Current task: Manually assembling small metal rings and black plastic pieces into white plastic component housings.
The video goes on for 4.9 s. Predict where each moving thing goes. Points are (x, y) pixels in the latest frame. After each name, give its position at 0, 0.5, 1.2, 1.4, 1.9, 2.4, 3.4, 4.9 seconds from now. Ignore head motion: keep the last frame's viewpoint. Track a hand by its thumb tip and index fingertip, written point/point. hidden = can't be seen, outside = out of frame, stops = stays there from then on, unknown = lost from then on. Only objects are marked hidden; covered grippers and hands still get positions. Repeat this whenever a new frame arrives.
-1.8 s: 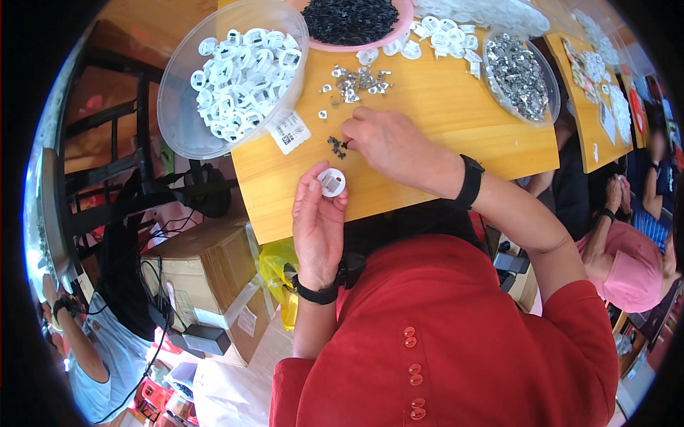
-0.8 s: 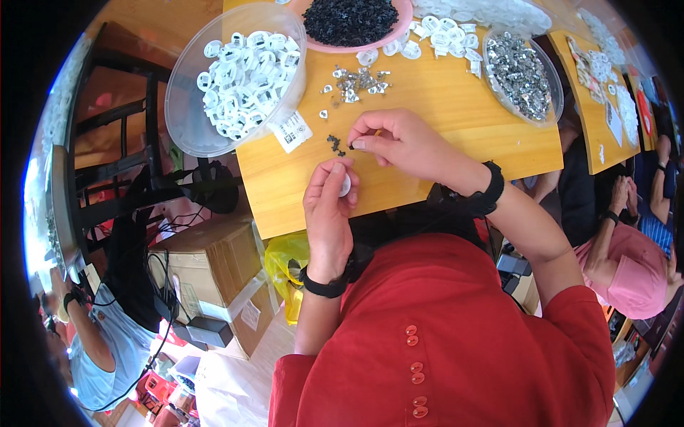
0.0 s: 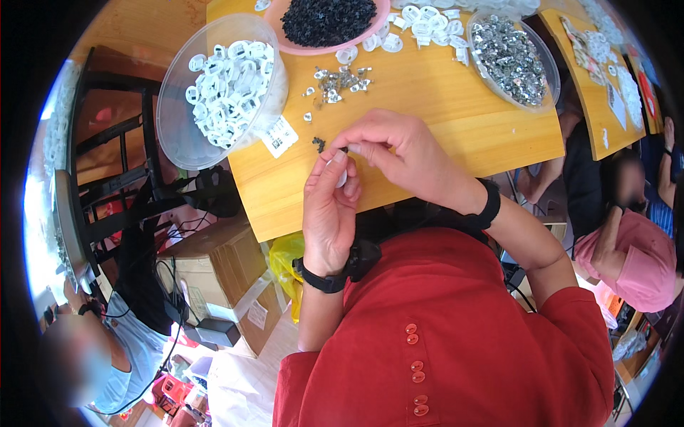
white round plastic housing: (340, 176) (343, 177) (338, 182) (342, 182) (344, 162) (350, 162) (344, 173) (366, 151)
small black plastic piece: (344, 149) (345, 150) (340, 152) (344, 153) (352, 155) (353, 164) hidden (361, 149)
left hand: (332, 152)/(341, 150) (334, 155)/(343, 155) (330, 158)/(336, 160) (335, 157)/(342, 159) (321, 160)/(344, 138) (337, 170)/(341, 152) (347, 185)/(339, 167) (353, 159)/(354, 137)
right hand: (354, 144)/(344, 141) (358, 148)/(347, 145) (362, 148)/(360, 143) (360, 155)/(359, 148) (367, 154)/(367, 148) (362, 161)/(367, 154) (360, 173)/(364, 167) (412, 115)/(404, 113)

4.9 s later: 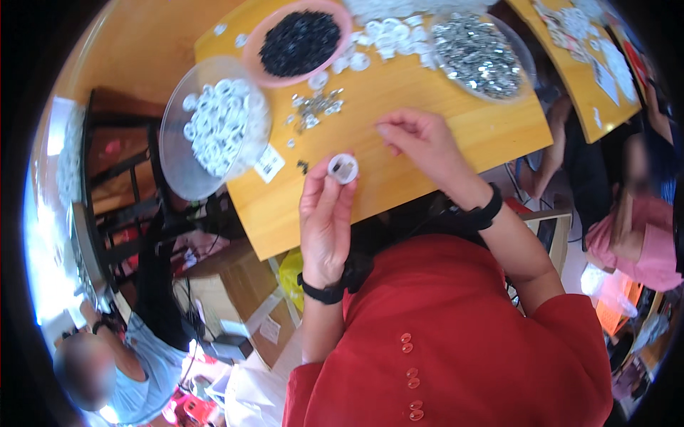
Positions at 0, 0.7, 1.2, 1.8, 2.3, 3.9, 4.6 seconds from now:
white round plastic housing: hidden hidden hidden hidden hidden (366, 60) (360, 128)
left hand: (330, 178)/(330, 157) (322, 175)/(329, 151) (329, 177)/(331, 162) (201, 170)/(212, 143) (303, 188)/(306, 182) (322, 191)/(325, 187) (320, 194)/(322, 184)
right hand: (382, 129)/(377, 128) (383, 136)/(377, 131) (382, 142)/(378, 138) (380, 144)/(377, 139) (351, 92)/(339, 82) (367, 64)/(372, 55) (380, 118)/(376, 102)

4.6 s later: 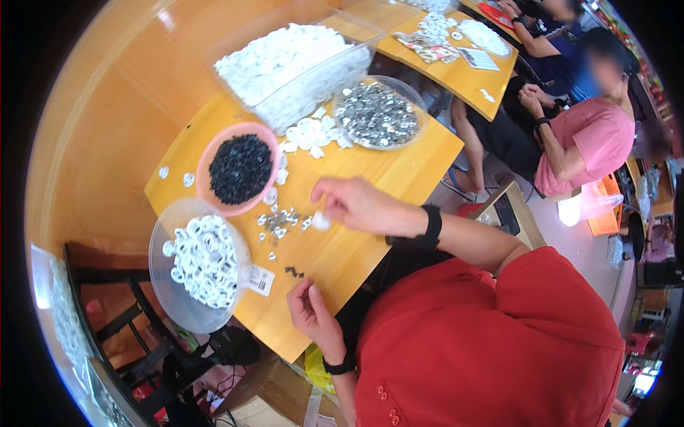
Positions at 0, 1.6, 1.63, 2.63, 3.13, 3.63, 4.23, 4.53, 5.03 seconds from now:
white round plastic housing: (320, 221) (343, 225) (342, 225) (337, 256) (322, 276) (314, 277) (313, 276) (315, 277) (323, 272)
left hand: (313, 287)/(311, 279) (303, 248)/(290, 236) (304, 246)/(291, 234) (339, 261)/(329, 251) (319, 281)/(312, 269) (313, 284)/(306, 276) (315, 285)/(301, 272) (314, 283)/(300, 270) (315, 275)/(310, 266)
right hand: (330, 206)/(322, 195) (351, 216)/(351, 220) (351, 216)/(351, 221) (339, 245)/(340, 248) (322, 265)/(324, 265) (322, 271)/(328, 270) (326, 244)/(327, 241) (316, 233)/(314, 228) (314, 268)/(314, 264)

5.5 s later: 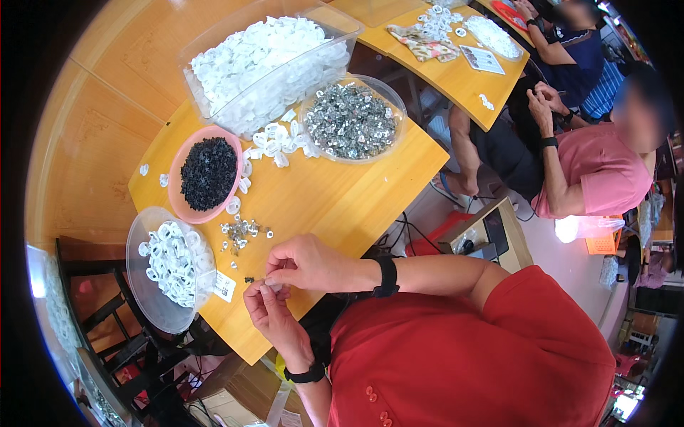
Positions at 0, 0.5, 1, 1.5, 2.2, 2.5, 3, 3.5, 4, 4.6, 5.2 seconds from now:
left hand: (262, 288)/(264, 282) (268, 280)/(267, 276) (264, 289)/(259, 278) (267, 290)/(259, 279) (275, 292)/(266, 283) (277, 291)/(270, 281) (271, 288)/(269, 277) (267, 283)/(265, 274) (265, 281)/(263, 274) (264, 281)/(263, 270) (263, 283)/(261, 268)
right hand: (273, 280)/(277, 274) (274, 275)/(277, 273) (280, 277)/(281, 272) (280, 276)/(281, 273) (284, 284)/(282, 280) (291, 285)/(285, 283) (290, 270)/(283, 267) (278, 277)/(278, 275) stops

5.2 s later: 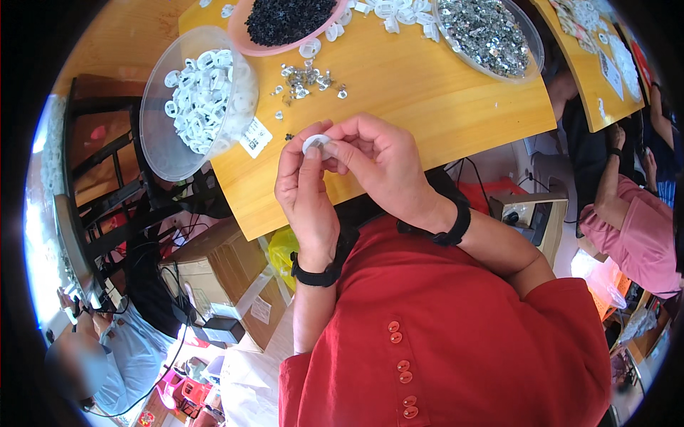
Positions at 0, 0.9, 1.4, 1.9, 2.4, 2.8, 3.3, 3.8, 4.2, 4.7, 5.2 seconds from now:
white round plastic housing: (316, 146) (310, 163) (306, 175) (291, 177) (290, 178) (299, 180) (302, 174) (302, 176) (303, 174) (310, 157) (307, 163)
small metal ring: hidden hidden hidden (290, 178) (290, 179) hidden hidden hidden (303, 176) (311, 160) hidden
small black plastic piece: hidden hidden hidden hidden (318, 129) (322, 130) (312, 148) (311, 161) (309, 154) (314, 155) (308, 166)
left hand: (311, 147)/(316, 127) (313, 163)/(321, 144) (306, 175)/(310, 155) (281, 184)/(282, 162) (280, 183)/(281, 162) (287, 178)/(292, 164) (313, 156)/(316, 153) (311, 160)/(318, 158) (289, 162)/(301, 148) (298, 162)/(302, 136) (307, 174)/(298, 153)
right hand: (334, 144)/(332, 144) (329, 165)/(328, 160) (320, 172)/(318, 169) (315, 129)/(295, 127) (342, 127)/(319, 119) (333, 129)/(326, 123) (323, 142)/(322, 139) (325, 157)/(325, 153) (323, 155)/(325, 149) (327, 154)/(332, 152) (320, 166)/(325, 157)

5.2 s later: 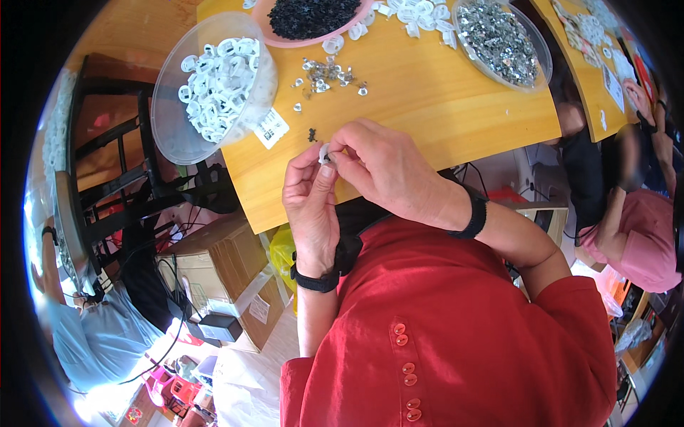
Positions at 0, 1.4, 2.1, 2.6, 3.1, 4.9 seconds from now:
white round plastic housing: (357, 31) (357, 31) (357, 31) (357, 31) (366, 55) (347, 153)
left hand: (324, 166)/(315, 145) (338, 176)/(325, 162) (328, 163)/(319, 145) (309, 142)/(319, 126) (331, 158)/(334, 144) (340, 158)/(342, 137)
right hand: (340, 157)/(346, 149) (340, 164)/(341, 164) (348, 157)/(342, 159) (383, 45)/(369, 33) (383, 58)/(378, 49) (369, 79)/(374, 83)

